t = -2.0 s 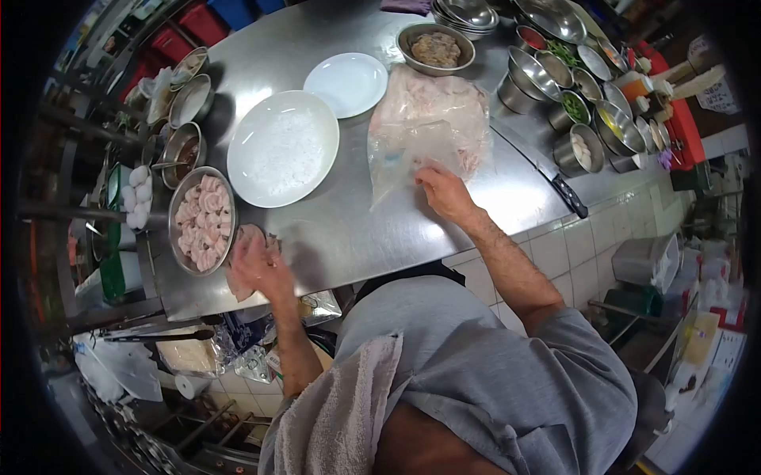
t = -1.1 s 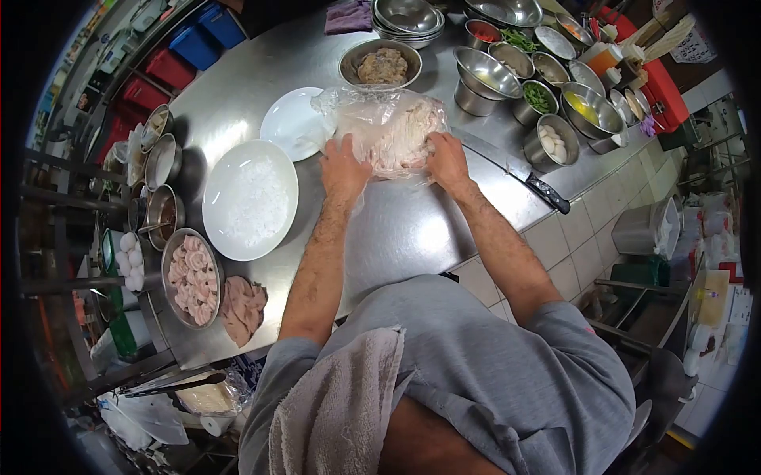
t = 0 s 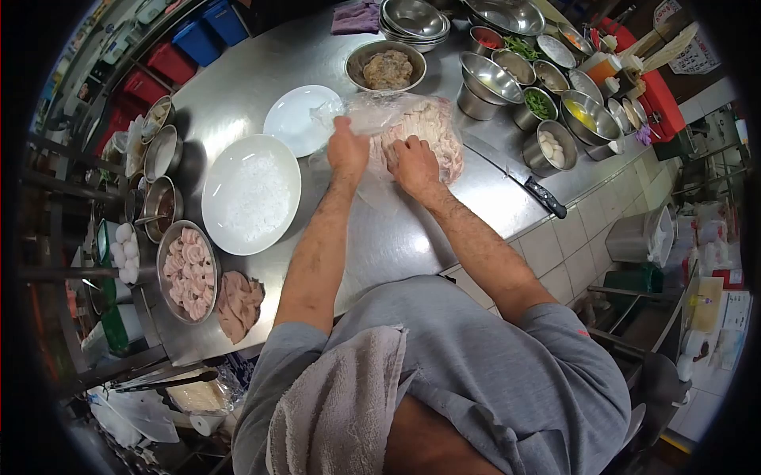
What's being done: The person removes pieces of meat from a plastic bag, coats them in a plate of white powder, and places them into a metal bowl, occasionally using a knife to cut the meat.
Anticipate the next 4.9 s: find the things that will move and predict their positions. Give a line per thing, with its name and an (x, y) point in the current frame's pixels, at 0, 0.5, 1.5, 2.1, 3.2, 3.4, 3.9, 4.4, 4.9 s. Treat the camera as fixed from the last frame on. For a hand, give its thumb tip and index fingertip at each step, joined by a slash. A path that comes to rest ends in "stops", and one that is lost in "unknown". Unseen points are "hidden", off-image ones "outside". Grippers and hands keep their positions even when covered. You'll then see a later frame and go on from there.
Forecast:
clear plastic bag of sliced meat: (410, 133) (406, 133) (398, 136) (402, 146) (431, 144) (429, 143) (431, 146) (422, 159) (422, 159)
long pink meat strip: hidden hidden hidden hidden hidden hidden (402, 164) (398, 125) (426, 171)
left hand: (362, 133)/(349, 120) (366, 140)/(367, 126) (348, 144)/(349, 133) (362, 157)/(369, 133) (405, 172)/(407, 160) (408, 181)/(410, 171) (400, 168)/(396, 160) (391, 95)/(390, 93) (370, 202)/(362, 187)
right hand: (394, 158)/(398, 146) (374, 150)/(375, 143) (360, 156)/(361, 153) (404, 132)/(397, 128) (428, 170)/(423, 164) (427, 171)/(423, 164) (426, 176)/(427, 166) (398, 135)/(393, 126) (425, 149)/(419, 150)

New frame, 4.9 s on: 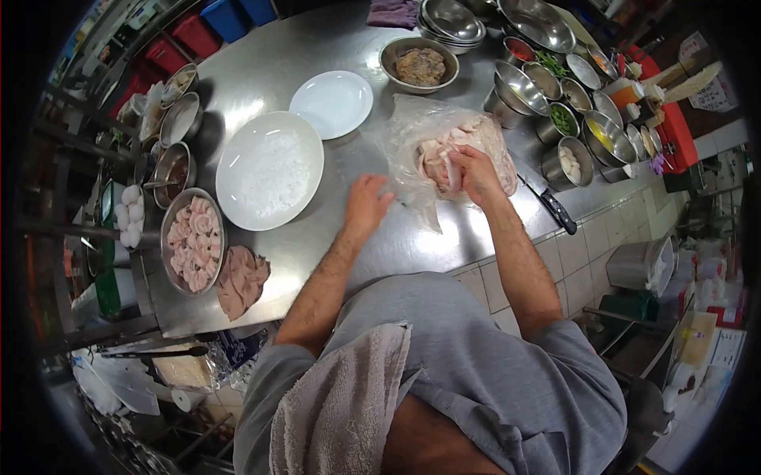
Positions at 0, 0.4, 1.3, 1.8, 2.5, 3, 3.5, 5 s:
large white plate of powder: (269, 171) (267, 171) (346, 197) stops
long pink meat strip: (449, 169) (462, 170) (349, 188) (262, 202) (282, 209) (305, 201) (323, 200) (333, 192)
left hand: (390, 192)/(384, 177) (332, 200)/(325, 184) (322, 166)/(343, 163) (257, 184)/(236, 165) (285, 195)/(266, 173) (309, 204)/(283, 167) (332, 220)/(302, 189) (359, 208)/(361, 196)
right hand: (451, 147)/(446, 148) (462, 147)/(458, 139) (348, 181)/(334, 155) (323, 223)/(323, 219) (361, 202)/(361, 202) (321, 172)/(315, 174) (316, 171)/(312, 155) (470, 137)/(471, 129)

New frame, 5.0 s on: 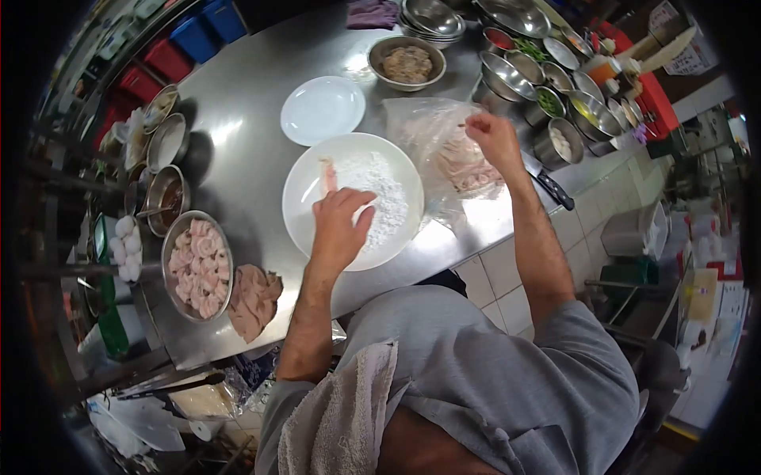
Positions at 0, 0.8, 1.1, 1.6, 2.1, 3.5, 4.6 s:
clear plastic bag of sliced meat: (452, 152) (498, 136) (510, 138) (548, 145) (548, 145) (548, 145) (490, 147)
fatty pink meat slice: hidden hidden hidden (460, 143) (466, 153) (516, 101) (467, 128)
left hand: (373, 208)/(374, 196) (452, 176)/(458, 164) (460, 176)/(458, 166) (467, 139)/(465, 131) (463, 158)/(460, 129) (504, 119)/(495, 112) (453, 97)/(451, 93)
right hand: (468, 128)/(468, 120) (465, 151)/(465, 145) (480, 148)/(482, 134) (466, 146)/(466, 137) (469, 156)/(467, 145) (536, 92)/(538, 88) (510, 146)/(514, 136)

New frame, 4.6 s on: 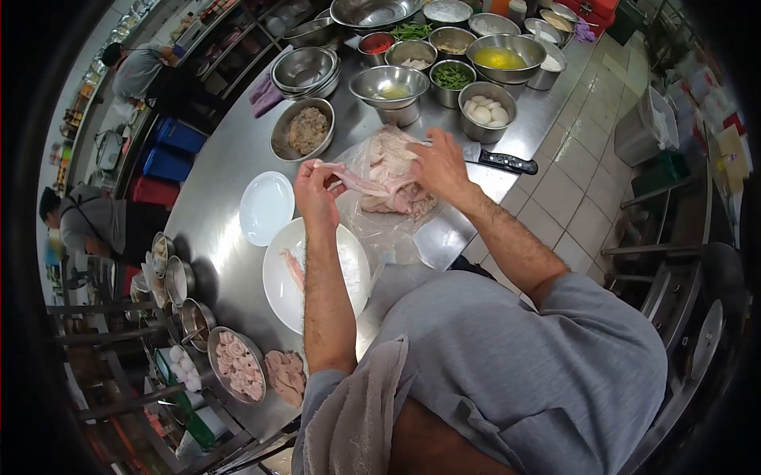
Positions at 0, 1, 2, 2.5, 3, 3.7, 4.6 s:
black-handled knife: (476, 154) (476, 154) (468, 173) (519, 157) (438, 183) (416, 190) (405, 165)
fatty pink meat slice: (353, 179) (389, 172) (346, 165) (332, 160) (337, 158) (333, 162) (373, 198)
left hand: (323, 162)/(321, 159) (389, 183)/(382, 170) (349, 157)/(354, 157) (317, 142)/(319, 145) (332, 161)/(336, 165) (325, 159)/(337, 164) (375, 200)/(375, 204)
right hand: (416, 160)/(417, 145) (392, 163)/(384, 160) (506, 187)/(500, 166) (570, 197)/(562, 166) (490, 220)/(481, 188) (469, 223)/(464, 193) (448, 181)/(441, 157)

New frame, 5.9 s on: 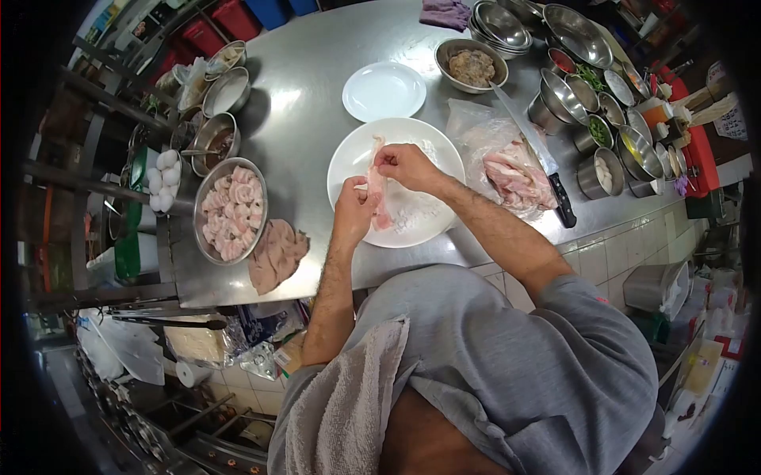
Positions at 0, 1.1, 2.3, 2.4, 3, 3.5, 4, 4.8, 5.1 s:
metal bowl of brown filling: (471, 65) (452, 71) (457, 84) (457, 84) (457, 84) (457, 84) (445, 87) stops
long pink meat strip: (379, 196) (379, 196) (379, 196) (379, 196) (379, 196) (379, 196) (379, 196) (374, 176) (373, 173)
fatty pink meat slice: (375, 184) (379, 164) hidden hidden hidden hidden hidden hidden hidden
left hand: (378, 192)/(369, 178) (381, 180)/(370, 171) (449, 103)/(435, 75) (451, 103)/(434, 75) (449, 76)/(437, 49) (447, 75)/(447, 70) (422, 101)/(424, 82) (381, 225)/(380, 218) (374, 201)/(374, 195)
right hand: (384, 168)/(380, 163) (445, 83)/(441, 52) (455, 99)/(448, 72) (458, 98)/(453, 75) (453, 76)/(451, 68) (456, 83)/(452, 81) (464, 81)/(462, 69) (380, 202)/(379, 195) (391, 204)/(387, 196)

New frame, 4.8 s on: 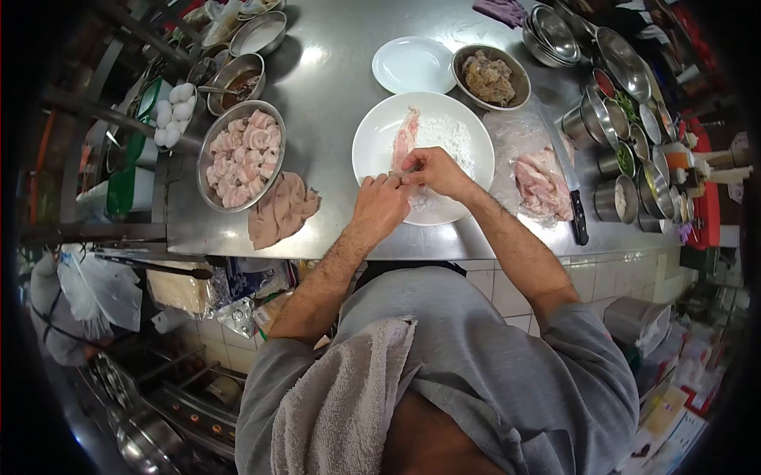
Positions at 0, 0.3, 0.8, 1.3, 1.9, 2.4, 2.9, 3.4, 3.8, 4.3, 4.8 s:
long pink meat strip: (405, 147) (406, 144) (408, 138) (408, 131) (405, 157) (406, 142) (411, 123) (403, 126) (360, 146) (211, 149) (223, 141)
left hand: (402, 198)/(402, 191) (400, 173)/(401, 167) (397, 171)/(405, 156) (403, 149)/(406, 128) (401, 167)/(405, 155) (402, 151)/(409, 128) (407, 129)/(411, 112) (378, 114)/(375, 107) (332, 130)/(352, 124) (208, 146)/(197, 138) (229, 135)/(213, 129)
right hand: (406, 174)/(406, 167) (416, 179)/(413, 170) (410, 167)/(409, 158) (413, 148)/(410, 136) (419, 174)/(413, 158) (417, 147)/(412, 135) (421, 128)/(417, 108) (401, 118)/(397, 114) (345, 150)/(354, 130) (424, 151)/(425, 142) (558, 192)/(563, 183)

